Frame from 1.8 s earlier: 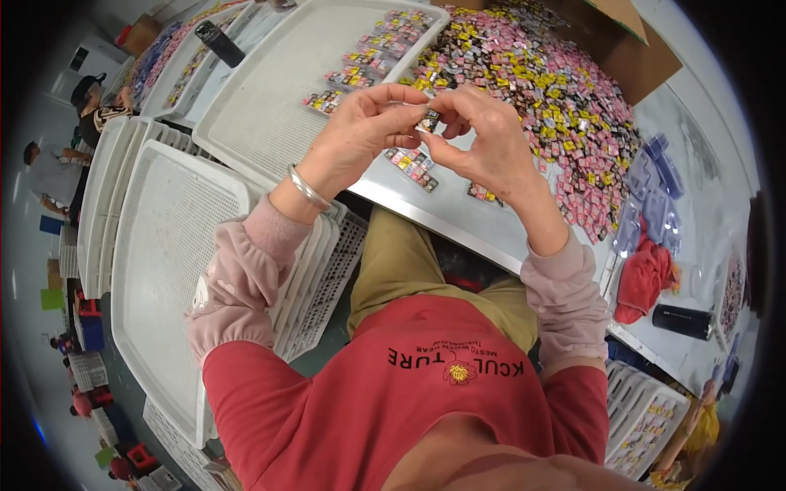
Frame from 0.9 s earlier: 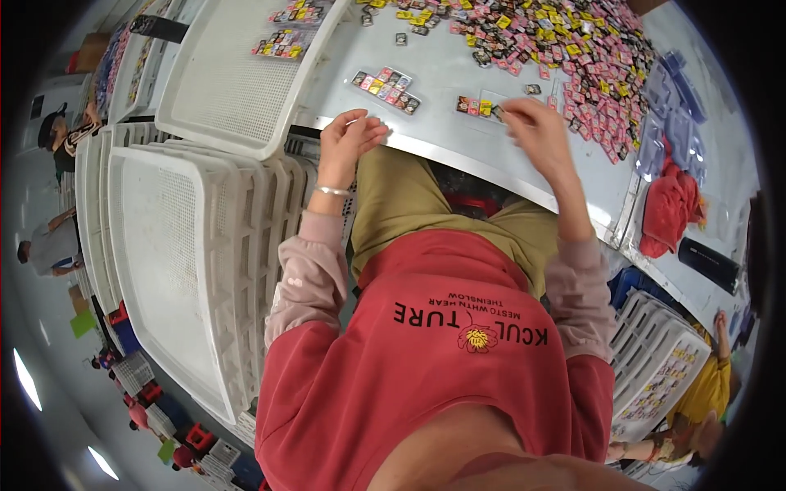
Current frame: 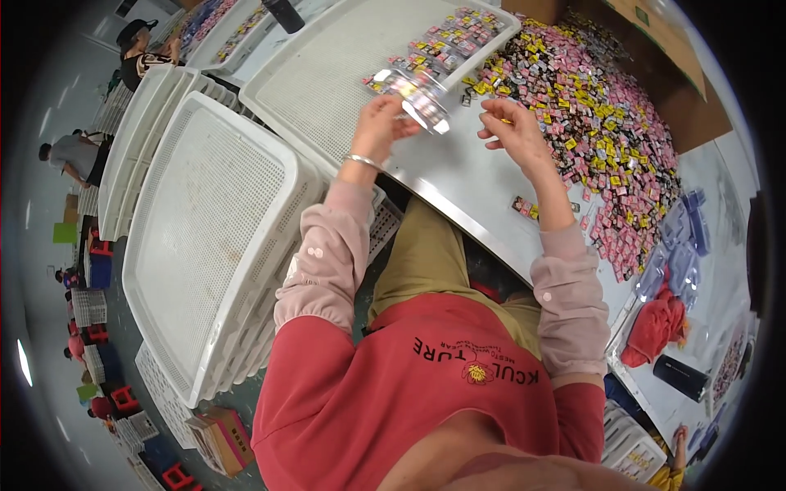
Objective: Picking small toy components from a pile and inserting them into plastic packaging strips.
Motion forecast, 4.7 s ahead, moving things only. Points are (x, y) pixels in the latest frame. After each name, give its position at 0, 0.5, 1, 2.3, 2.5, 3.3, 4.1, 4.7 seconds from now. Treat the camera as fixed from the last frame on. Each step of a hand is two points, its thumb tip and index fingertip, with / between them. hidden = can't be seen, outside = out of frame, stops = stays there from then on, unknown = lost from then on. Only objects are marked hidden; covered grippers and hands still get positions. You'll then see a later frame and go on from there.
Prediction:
fully filled clear plastic strip: (414, 99) (380, 95) (374, 85) (392, 88) stops
partly filled clear plastic strip: (531, 211) (531, 211) (531, 211) (531, 211) (531, 211) (513, 216) stops
black toy piece: (540, 218) (540, 218) (540, 218) (540, 218) (540, 218) (518, 218) stops
left hand: (404, 102)/(407, 103) (365, 92)/(364, 96) (364, 83)/(364, 91) (526, 226)/(539, 192) (517, 226)/(533, 193) (500, 229)/(505, 202) (503, 226)/(506, 204) (500, 233)/(520, 214)
right hand: (482, 117)/(480, 110) (495, 212)/(491, 204) (523, 274)/(522, 265) (652, 280)/(651, 281) (658, 284)/(659, 285) (534, 223)/(530, 209) (528, 220)/(527, 211) (634, 260)/(637, 251)

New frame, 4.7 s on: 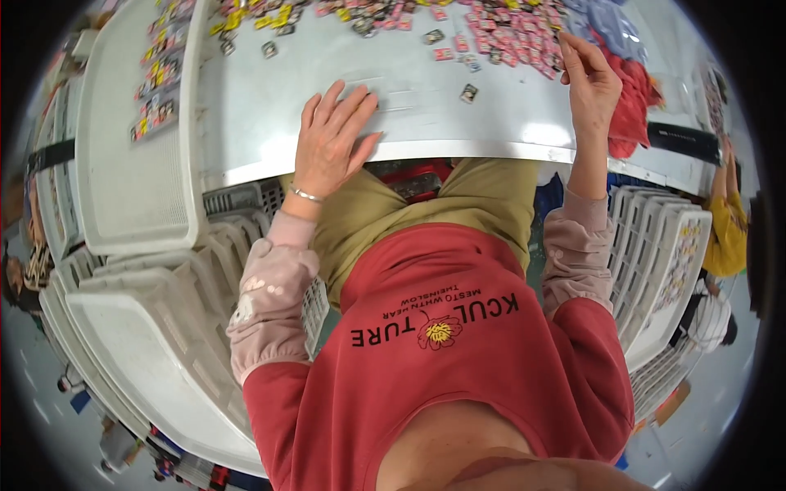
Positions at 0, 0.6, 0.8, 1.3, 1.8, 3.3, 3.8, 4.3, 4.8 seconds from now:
pale blue toy piece: (470, 64) (470, 64) (467, 64) (425, 71) (383, 104) stops
pink toy piece: (461, 43) (461, 43) (461, 43) (461, 43) (461, 43) (462, 49) (460, 47) (440, 54) (413, 69)
left hand: (374, 131)/(375, 96) (361, 132)/(371, 103) (317, 114)/(312, 86) (328, 111)/(325, 96) (370, 134)/(371, 110) (332, 110)/(329, 94) (336, 110)/(332, 96) (338, 110)/(335, 98) (349, 116)/(348, 99)
right hand: (558, 49)/(554, 36) (499, 60)/(495, 48) (476, 66)/(465, 50) (430, 77)/(423, 58) (397, 107)/(384, 88) (469, 50)/(458, 37) (464, 61)/(454, 31) (444, 66)/(428, 35) (420, 82)/(405, 57)

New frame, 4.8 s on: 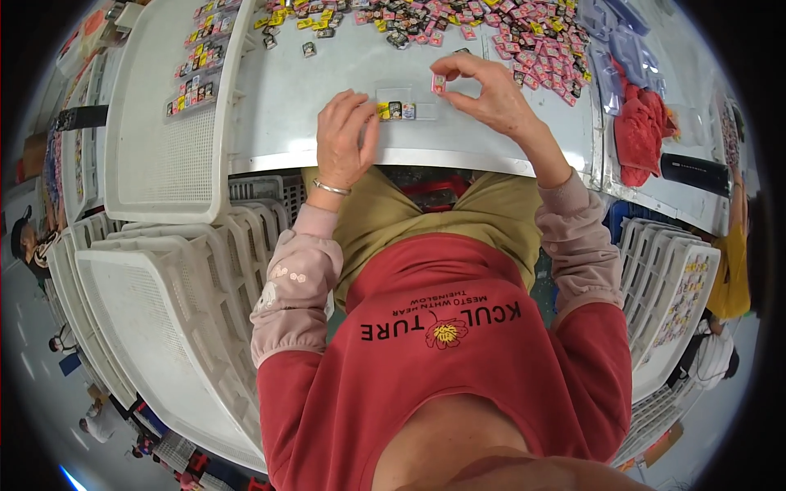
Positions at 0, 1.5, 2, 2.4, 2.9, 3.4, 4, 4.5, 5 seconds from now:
pink toy piece: (438, 83) (417, 113) stops
yellow toy piece: hidden hidden hidden (548, 31) (461, 110) (447, 107) (472, 96) (472, 99) (476, 108)
left hand: (375, 121)/(376, 105) (404, 129)/(406, 106) (410, 128)/(416, 105) (326, 98)/(327, 79) (322, 98)/(334, 88) (336, 98)/(339, 88) (338, 100)/(339, 90) (319, 122)/(319, 111) (336, 135)/(338, 120)
right hand: (444, 96)/(432, 71) (502, 112)/(501, 92) (541, 62)/(541, 55) (539, 30)/(546, 14) (455, 119)/(452, 98) (453, 114)/(450, 96) (478, 102)/(473, 85) (470, 96)/(465, 88) (477, 105)/(469, 97)

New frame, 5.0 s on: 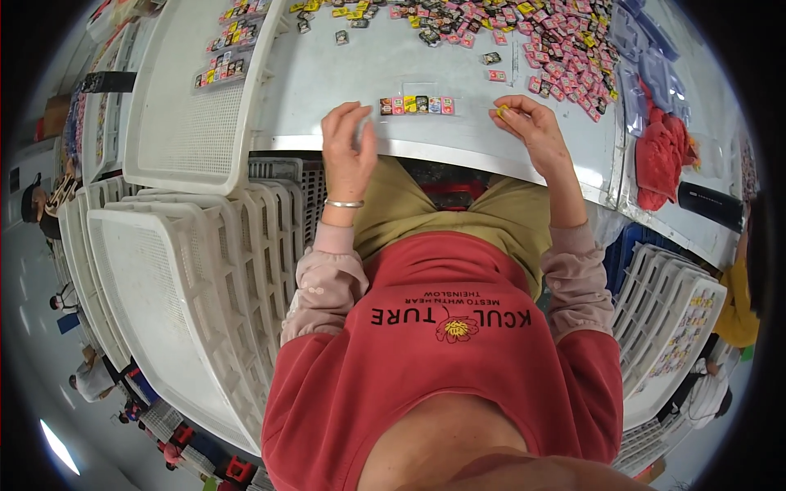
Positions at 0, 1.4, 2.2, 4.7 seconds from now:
yellow toy piece: (501, 112) (518, 110) (480, 110) (452, 115)
left hand: (360, 122)/(363, 108) (414, 131)/(415, 110) (426, 133)/(429, 107) (436, 136)/(444, 109)
right hand: (502, 108)/(495, 100) (514, 119)/(514, 98) (472, 120)/(475, 99) (464, 108)/(460, 98)

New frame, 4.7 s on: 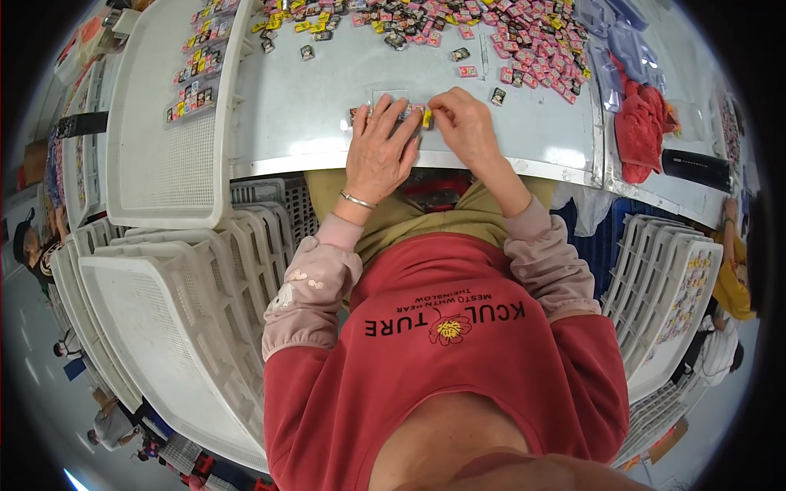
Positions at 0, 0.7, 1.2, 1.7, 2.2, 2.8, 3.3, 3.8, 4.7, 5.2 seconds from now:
black toy piece: (497, 96) (497, 96) (497, 96) (497, 96) (497, 96) (497, 96) (497, 96) (485, 96) (414, 83) (374, 96)
yellow toy piece: (426, 118) (424, 112) (431, 103) (442, 100) (428, 112) stops
left hand: (413, 140)/(418, 113) (408, 134)/(413, 109) (418, 101)/(424, 95) (379, 110)/(378, 92) (413, 137)/(421, 113) (411, 136)/(414, 115) (415, 140)/(417, 111) (416, 122)/(420, 104) (389, 85)/(399, 76) (380, 132)/(378, 114)
right hand: (437, 108)/(432, 99) (429, 117)/(422, 100) (435, 118)/(430, 86) (443, 108)/(446, 91) (433, 129)/(429, 106) (422, 110)/(429, 105) (443, 121)/(429, 103) (495, 106)/(491, 86) (431, 83)/(418, 65) (385, 89)/(377, 82)

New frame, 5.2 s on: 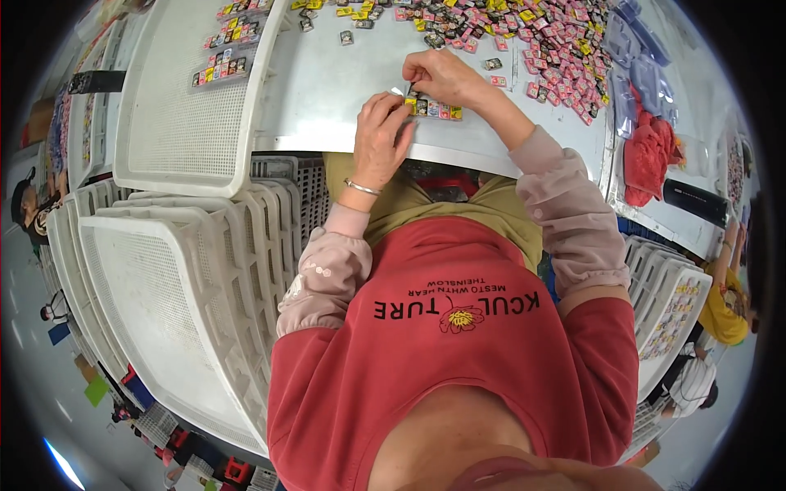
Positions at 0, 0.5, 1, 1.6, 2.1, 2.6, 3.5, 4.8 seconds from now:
pink toy piece: (497, 81) (497, 81) (498, 81) (499, 81) (484, 82) (440, 82) (424, 93) (423, 92)
left hand: (409, 124)/(410, 107) (412, 125)/(411, 108) (416, 129)/(413, 106) (411, 115)/(404, 89) (394, 102)/(392, 84) (425, 83)/(431, 77) (420, 125)/(421, 101) unknown
right hand: (419, 84)/(412, 76) (415, 85)/(409, 83) (451, 52)/(446, 42) (501, 80)/(495, 68) (486, 89)/(478, 70) (447, 79)/(438, 64) (426, 85)/(422, 80) (451, 91)/(431, 83)

